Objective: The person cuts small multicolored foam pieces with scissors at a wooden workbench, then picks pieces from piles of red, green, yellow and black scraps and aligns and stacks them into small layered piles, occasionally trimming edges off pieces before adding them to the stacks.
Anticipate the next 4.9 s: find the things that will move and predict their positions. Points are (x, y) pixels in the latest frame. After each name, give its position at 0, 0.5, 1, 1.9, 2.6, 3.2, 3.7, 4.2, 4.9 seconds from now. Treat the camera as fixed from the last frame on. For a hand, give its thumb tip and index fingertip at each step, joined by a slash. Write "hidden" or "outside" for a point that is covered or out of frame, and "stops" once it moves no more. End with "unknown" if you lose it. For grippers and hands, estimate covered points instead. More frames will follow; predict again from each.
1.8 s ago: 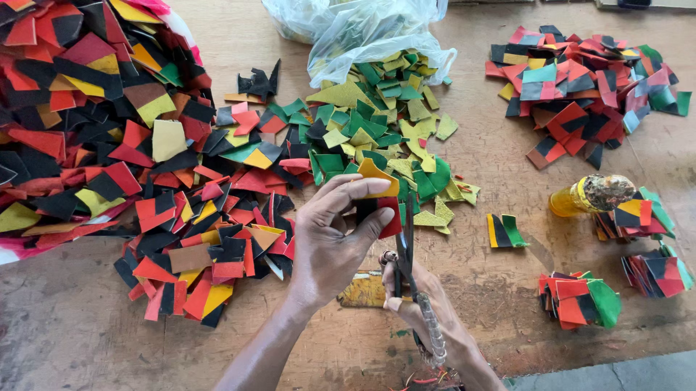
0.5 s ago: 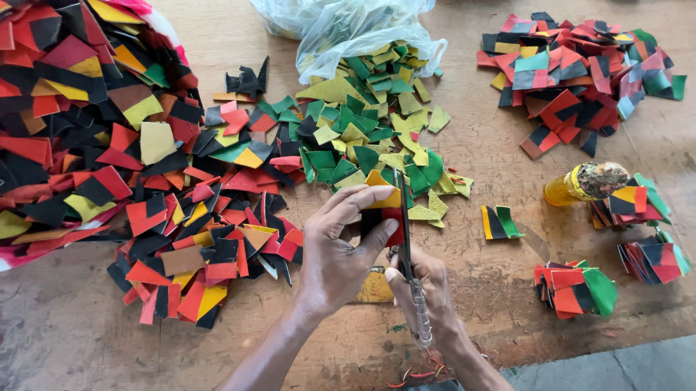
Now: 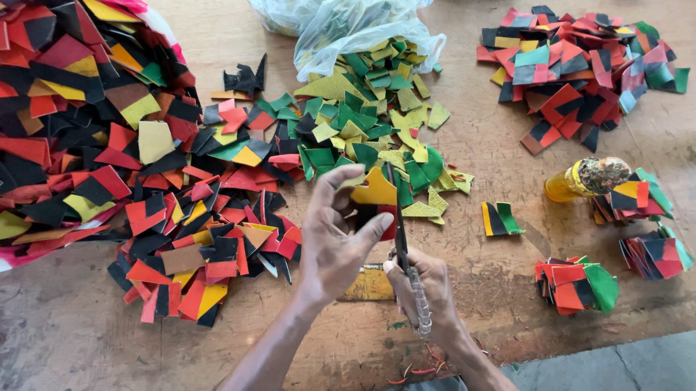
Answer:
black scissors with wrapped handles: (403, 258) (411, 254) (399, 258) (400, 263) (403, 262) (443, 225) (451, 216) stops
yellow, black and red foam piece: (375, 202) (369, 181) (369, 184) (370, 191) (376, 203) (368, 241) (373, 263) stops
left hand: (385, 223)/(363, 180) (370, 206)/(364, 190) (376, 208)/(369, 172) (379, 215)/(373, 178) (386, 230)/(382, 194) (353, 287)/(371, 234) (345, 295)/(344, 239) (344, 295)/(340, 239) (342, 286)/(340, 236)
right hand: (389, 266)/(393, 278) (396, 280)/(393, 275) (382, 286)/(384, 277) (384, 274)/(388, 288) (391, 273)/(395, 288) (438, 250)/(454, 243) (402, 287)/(420, 231) (380, 300)/(380, 231) (410, 281)/(420, 219)

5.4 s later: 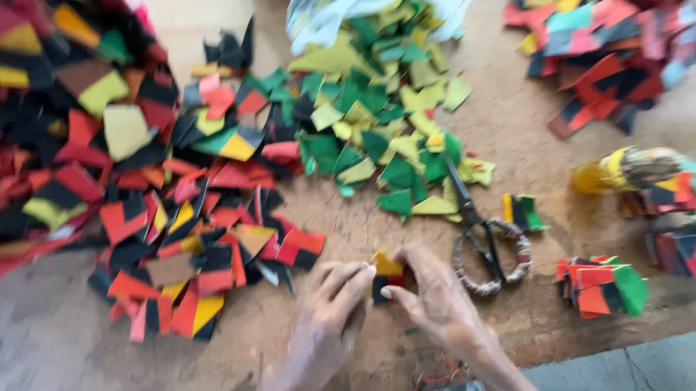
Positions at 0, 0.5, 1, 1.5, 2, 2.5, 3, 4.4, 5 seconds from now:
yellow, black and red foam piece: (387, 275) (535, 42) stops
orange, red and black foam piece: (300, 248) (309, 242) (318, 245) (368, 273) (381, 275) (381, 275) (381, 275) (384, 273) (384, 268)
left hand: (365, 303)/(370, 269) (316, 259)/(314, 220) (303, 262)/(298, 265) (366, 310)/(351, 242) (373, 307)/(359, 242) (364, 316)/(348, 234) (362, 289)/(355, 243) (347, 286)/(374, 273) (404, 326)/(394, 278)
right hand: (387, 289)/(397, 258) (527, 219)/(523, 192) (394, 306)/(392, 255) (401, 303)/(403, 252) (405, 302)/(404, 250) (409, 306)/(409, 247) (398, 302)/(397, 242) (404, 272)/(401, 260) (406, 273)/(405, 260)

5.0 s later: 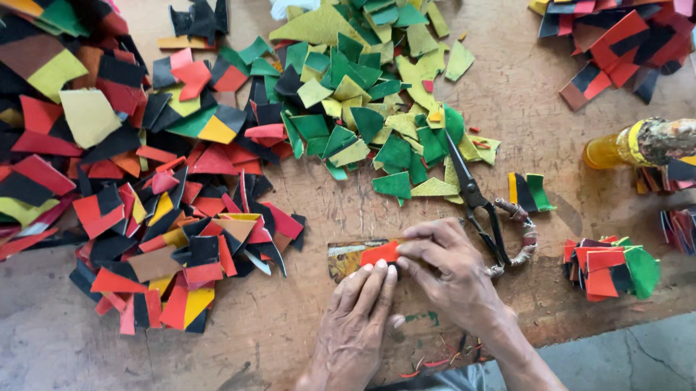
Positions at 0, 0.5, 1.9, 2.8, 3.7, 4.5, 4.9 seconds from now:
pointed green foam scrap: (391, 186) (391, 184) (375, 236) (378, 229) (395, 192) stops
right hand: (404, 263)/(402, 249) (403, 195)/(407, 168) (380, 224)/(380, 213) (384, 228)/(387, 215) (386, 168)/(379, 160) (403, 122)/(392, 105) (325, 146)/(331, 139)

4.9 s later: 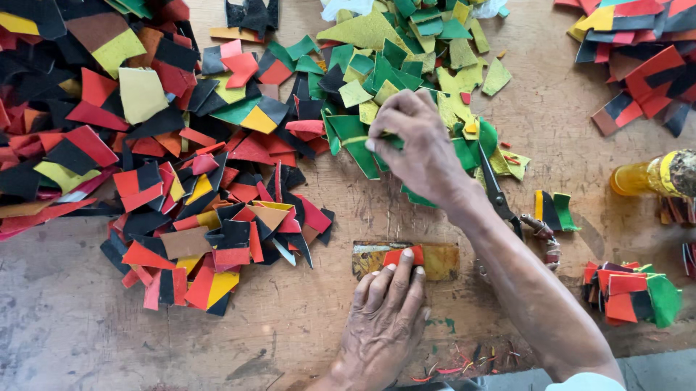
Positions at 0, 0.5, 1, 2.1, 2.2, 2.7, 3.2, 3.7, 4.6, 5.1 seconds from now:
orange, red and black foam piece: (402, 258) (404, 258) (404, 258) (405, 257) (405, 257) (406, 263) (405, 267) (406, 267) (551, 302) (672, 307)
small green foam strip: (386, 142) (405, 237) (404, 241) (403, 241) (403, 241) (404, 240) (405, 241) (401, 246) (546, 278) (685, 300)
left hand: (423, 312)/(418, 269) (423, 307)/(419, 268) (423, 312)/(421, 270) (415, 308)/(421, 265) (418, 304)/(420, 264) (398, 301)/(404, 271) (382, 277)/(389, 252) (407, 274)/(391, 262) (563, 300)/(578, 281) outside
right hand: (367, 145)/(374, 138) (419, 232)/(419, 222) (419, 233)/(414, 226) (485, 225)/(463, 213) (464, 241)/(451, 228) (423, 262)/(419, 246) (423, 262)/(420, 247) (426, 255)/(420, 229) (594, 298)/(605, 278) outside

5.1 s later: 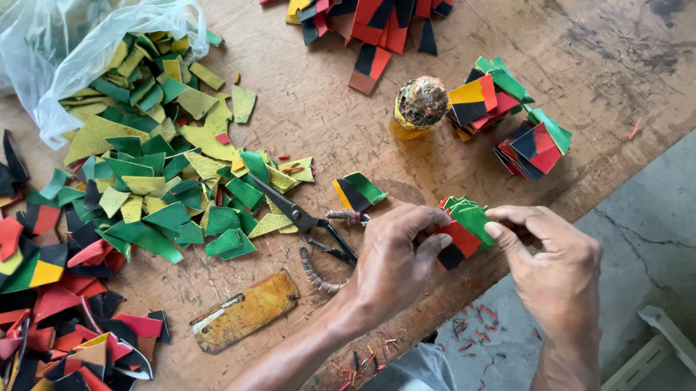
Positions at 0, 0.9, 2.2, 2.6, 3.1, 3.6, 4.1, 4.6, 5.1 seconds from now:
orange, red and black foam piece: (457, 241) (453, 236) (453, 236) (453, 236) (453, 236) (487, 231) (532, 220) (535, 220) (525, 222)
small green foam strip: (475, 223) (477, 221) (477, 221) (477, 221) (477, 221) (510, 214) (557, 203) (561, 203) (552, 204)
stack of red, black and green foam pieces: (461, 231) (461, 231) (461, 231) (461, 231) (461, 231) (487, 228) (531, 217) (536, 216) (526, 218)
left hand: (446, 238)/(446, 220) (461, 247)/(425, 184) (447, 285)/(426, 193) (442, 282)/(430, 192) (425, 266)/(428, 192) (447, 249)/(471, 196) (481, 231)/(518, 179) (483, 232)/(521, 180) (476, 217)/(480, 175)
right hand: (492, 224)/(498, 211) (560, 210)/(582, 190) (507, 229)/(513, 200) (530, 217)/(536, 190) (519, 224)/(527, 200) (510, 232)/(529, 203) (557, 221)/(568, 200) (560, 219)/(573, 200) (548, 227)/(575, 194)

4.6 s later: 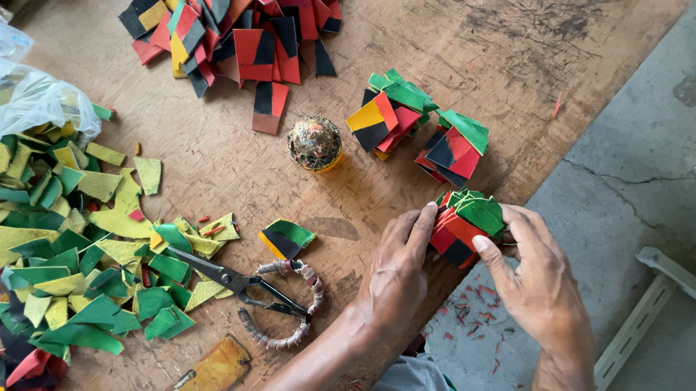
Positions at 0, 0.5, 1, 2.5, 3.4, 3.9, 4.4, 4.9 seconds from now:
orange, red and black foam piece: (457, 240) (451, 241) (440, 241) (313, 185) stops
small green foam strip: (481, 215) (476, 215) (464, 217) (327, 160) (323, 163) (323, 163) (323, 163) hidden
stack of red, black and green foam pieces: (465, 228) (459, 229) (448, 228) (329, 174) (331, 167) stops
yellow glue bottle with crusty top: (316, 147) (316, 147) (284, 159) (236, 174) stops
yellow, black and green striped foam piece: (286, 239) (286, 239) (286, 239) (286, 239) (251, 246) (210, 271) (166, 281) (166, 281)
left hand: (408, 262)/(431, 204) (391, 254)/(381, 213) (303, 168)/(257, 131) (321, 218)/(265, 159) (231, 379)/(198, 346) outside outside outside
right hand: (479, 237)/(492, 209) (470, 246)/(494, 201) (452, 245)/(476, 205) (310, 187)/(350, 150) (243, 305)/(231, 261) (197, 318)/(187, 284) (166, 359)/(138, 322) (181, 344)/(168, 324)

